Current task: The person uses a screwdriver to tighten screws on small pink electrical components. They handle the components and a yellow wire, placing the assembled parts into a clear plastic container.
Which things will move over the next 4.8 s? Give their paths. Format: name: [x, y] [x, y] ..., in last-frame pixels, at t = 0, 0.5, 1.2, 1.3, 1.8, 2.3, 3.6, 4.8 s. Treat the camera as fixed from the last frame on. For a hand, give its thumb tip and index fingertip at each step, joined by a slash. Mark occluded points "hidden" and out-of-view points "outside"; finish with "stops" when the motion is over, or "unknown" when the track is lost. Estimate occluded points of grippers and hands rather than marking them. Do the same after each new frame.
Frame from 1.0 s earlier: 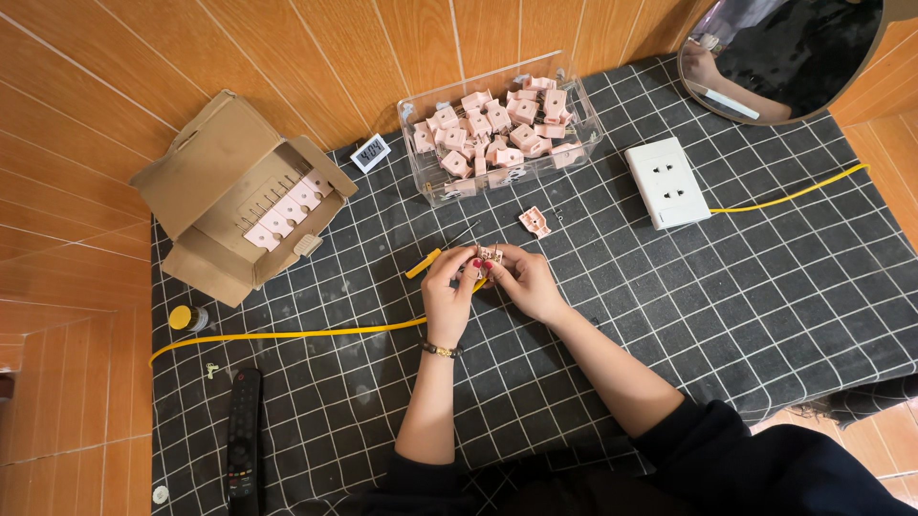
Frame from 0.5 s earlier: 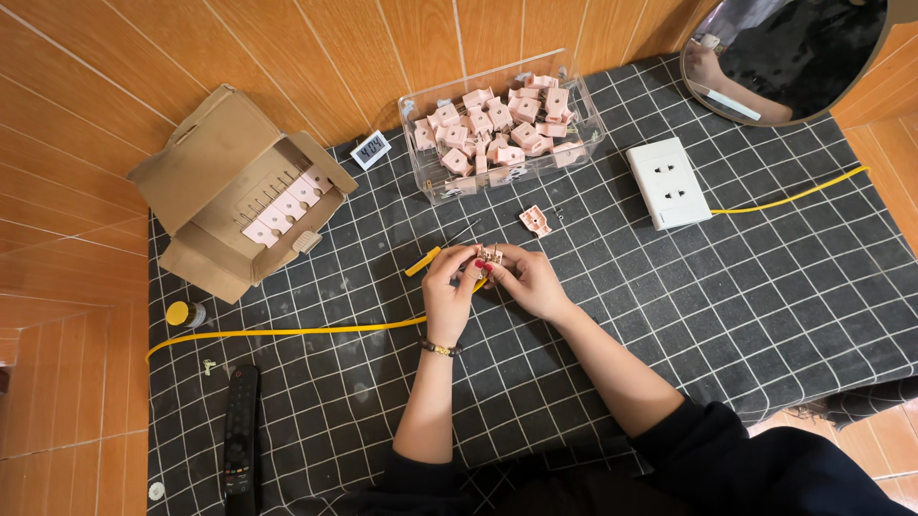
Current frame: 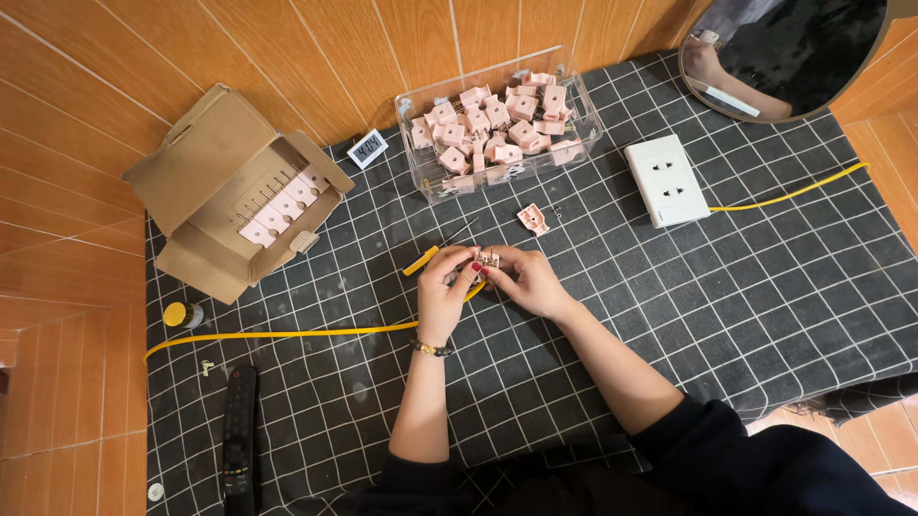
left hand: [479, 260]/[479, 246] [479, 261]/[481, 248] [479, 261]/[481, 255] [477, 262]/[481, 255] [479, 257]/[486, 252] [479, 256]/[486, 246] [491, 262]/[486, 239] [491, 269]/[492, 267]
right hand: [484, 269]/[476, 256] [483, 268]/[475, 255] [478, 280]/[467, 269] [477, 280]/[467, 267] [475, 284]/[470, 278] [475, 276]/[471, 271] [484, 252]/[478, 245] [486, 251]/[478, 243]

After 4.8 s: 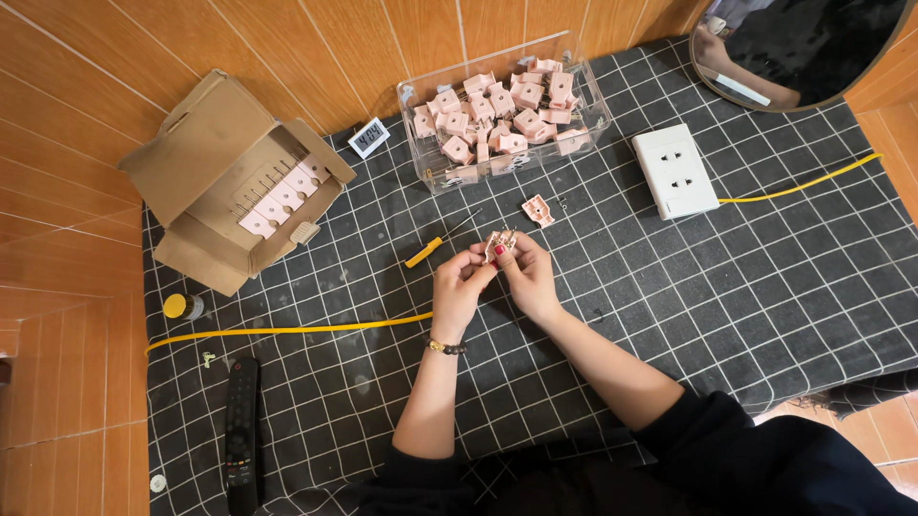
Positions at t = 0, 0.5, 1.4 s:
pink plug cover: [538, 211] [538, 211] [486, 245]
left hand: [496, 262]/[496, 260] [511, 223]/[509, 211] [495, 256]/[485, 239]

